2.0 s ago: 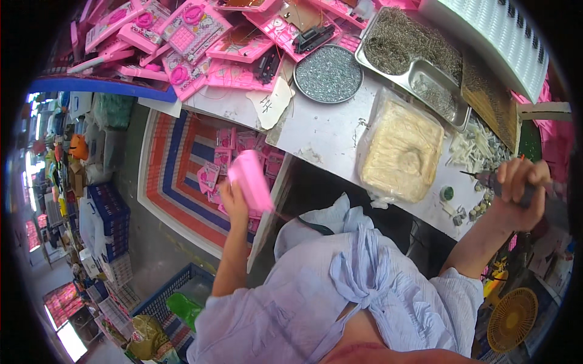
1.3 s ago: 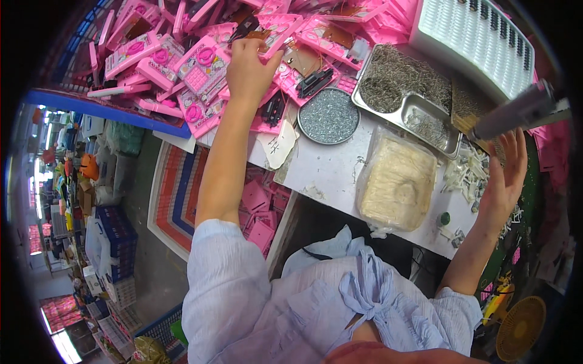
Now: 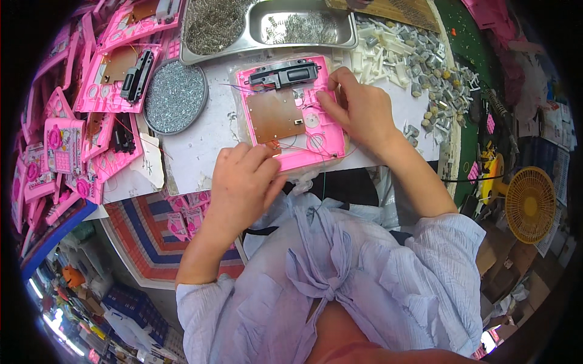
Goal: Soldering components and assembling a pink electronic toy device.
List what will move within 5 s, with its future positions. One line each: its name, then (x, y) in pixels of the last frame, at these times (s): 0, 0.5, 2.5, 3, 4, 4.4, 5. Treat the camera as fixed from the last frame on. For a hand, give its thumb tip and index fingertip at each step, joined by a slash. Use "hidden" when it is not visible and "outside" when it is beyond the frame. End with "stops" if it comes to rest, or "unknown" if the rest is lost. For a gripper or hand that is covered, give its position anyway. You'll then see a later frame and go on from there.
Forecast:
flat white plastic lever: hidden hidden hidden hidden (398, 95) (396, 101) (323, 153)
left hand: (284, 176)/(280, 164) (306, 182)/(307, 172) (270, 180)/(266, 170) (270, 181)/(265, 169) (328, 38)/(317, 33) (334, 36)/(329, 25) (305, 151)/(318, 149)
right hand: (317, 96)/(332, 85) (321, 166)/(304, 140) (422, 5)/outside (324, 147)/(320, 137) (395, 103)/(407, 99) (391, 113)/(397, 89) (344, 164)/(340, 145)

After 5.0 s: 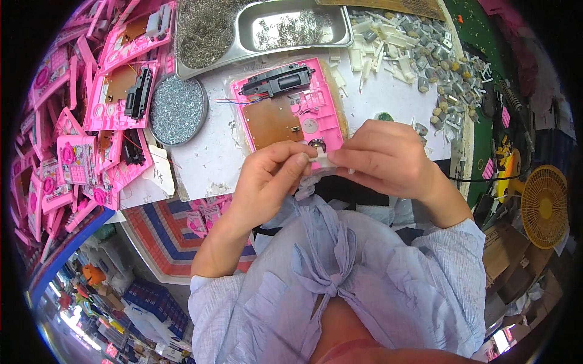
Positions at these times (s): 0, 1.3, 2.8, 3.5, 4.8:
flat white plastic lever: (322, 161) (331, 122) hidden hidden hidden
small silver motor: hidden hidden (391, 100) (441, 93) (394, 120)
left hand: (303, 158)/(317, 156) (288, 115)/(287, 110) (385, 97)/(375, 119) outside (375, 78)/(376, 66)
right hand: (344, 171)/(336, 154) (346, 129)/(340, 111) (381, 118)/(399, 89) (436, 113)/(441, 82) (394, 126)/(391, 108)

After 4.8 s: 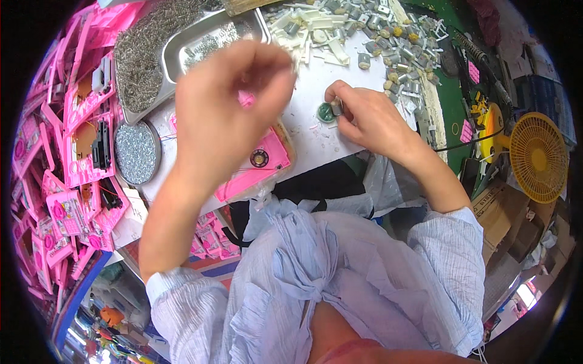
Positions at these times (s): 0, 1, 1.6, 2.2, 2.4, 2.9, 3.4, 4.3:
open pink toy casing with circuit board: (251, 157) (251, 157) (251, 157) (251, 157) (221, 137) (220, 137) (225, 143) (232, 136)
small silver motor: (337, 107) (276, 166) (264, 181) (277, 152) (290, 129) (248, 112) (249, 112) hidden
left hand: (282, 75)/(281, 63) (267, 183)/(252, 169) (254, 185)/(244, 181) (239, 147)/(229, 136) (247, 125)/(236, 116) (251, 165)/(248, 158) (212, 152)/(204, 151) (215, 158)/(198, 138)
right hand: (340, 112)/(330, 96) (282, 182)/(263, 148) (278, 186)/(262, 182) (292, 155)/(279, 152) (300, 134)/(289, 126) (257, 117)/(246, 101) (259, 113)/(245, 102) (241, 121)/(231, 114)

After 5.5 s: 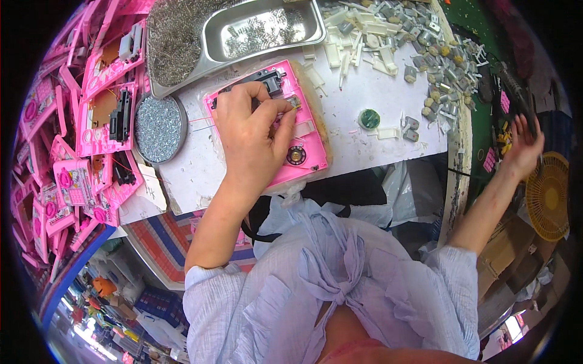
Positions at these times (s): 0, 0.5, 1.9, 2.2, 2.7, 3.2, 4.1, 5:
black soldering iron: (521, 107) (392, 155) (387, 154) (390, 152) (384, 148) (371, 142) (375, 133) (386, 133)
right hand: (540, 128)/(533, 114) (381, 159)/(382, 136) (375, 152)/(376, 139) (379, 152)/(380, 138) (372, 149)/(372, 133) (358, 143)/(355, 127) (361, 137)/(363, 115) (374, 137)/(379, 114)

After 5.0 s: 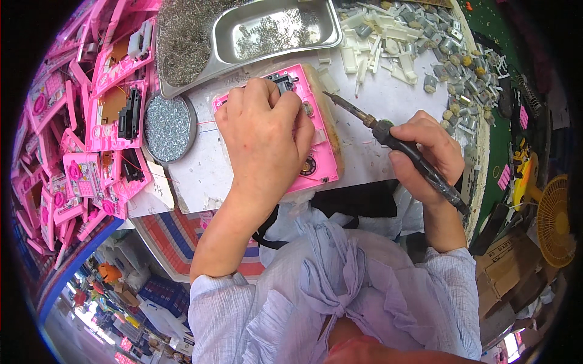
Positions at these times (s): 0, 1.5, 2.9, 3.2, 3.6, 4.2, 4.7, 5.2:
black soldering iron: (401, 148) (295, 88) (352, 120) (348, 147) (341, 148) (349, 148) (342, 143) (341, 142)
left hand: (301, 116)/(293, 113) (265, 117)/(266, 110) (268, 117)/(259, 119) (263, 115)/(255, 118) stops
right hand: (388, 152)/(394, 128) (275, 114)/(255, 62) (338, 133)/(340, 102) (341, 153)/(335, 133) (331, 151)/(322, 135) (343, 147)/(328, 136) (336, 146)/(318, 132) (336, 145)/(318, 131)

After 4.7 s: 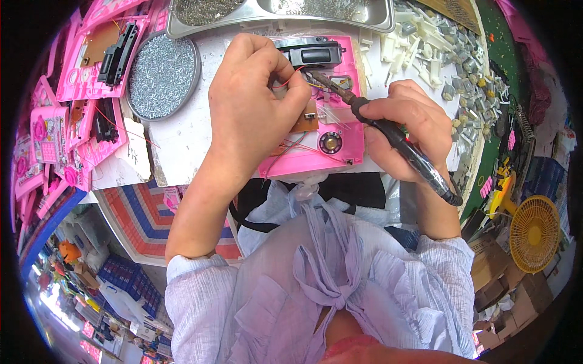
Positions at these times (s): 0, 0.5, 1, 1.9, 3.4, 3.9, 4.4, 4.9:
black soldering iron: (384, 127) (384, 126) (384, 125) (413, 141) (424, 175) (413, 173) (410, 170) (420, 170)
left hand: (295, 77)/(283, 77) (294, 77)/(283, 76) (296, 76)/(285, 74) (291, 77)/(280, 72) (315, 130)/(319, 122) stops
right hand: (372, 129)/(368, 110) (372, 128)/(367, 109) (371, 126)/(369, 108) (402, 140)/(411, 123) (408, 179)/(414, 160) (394, 172)/(397, 157) (391, 171)/(392, 156) (406, 172)/(411, 155)

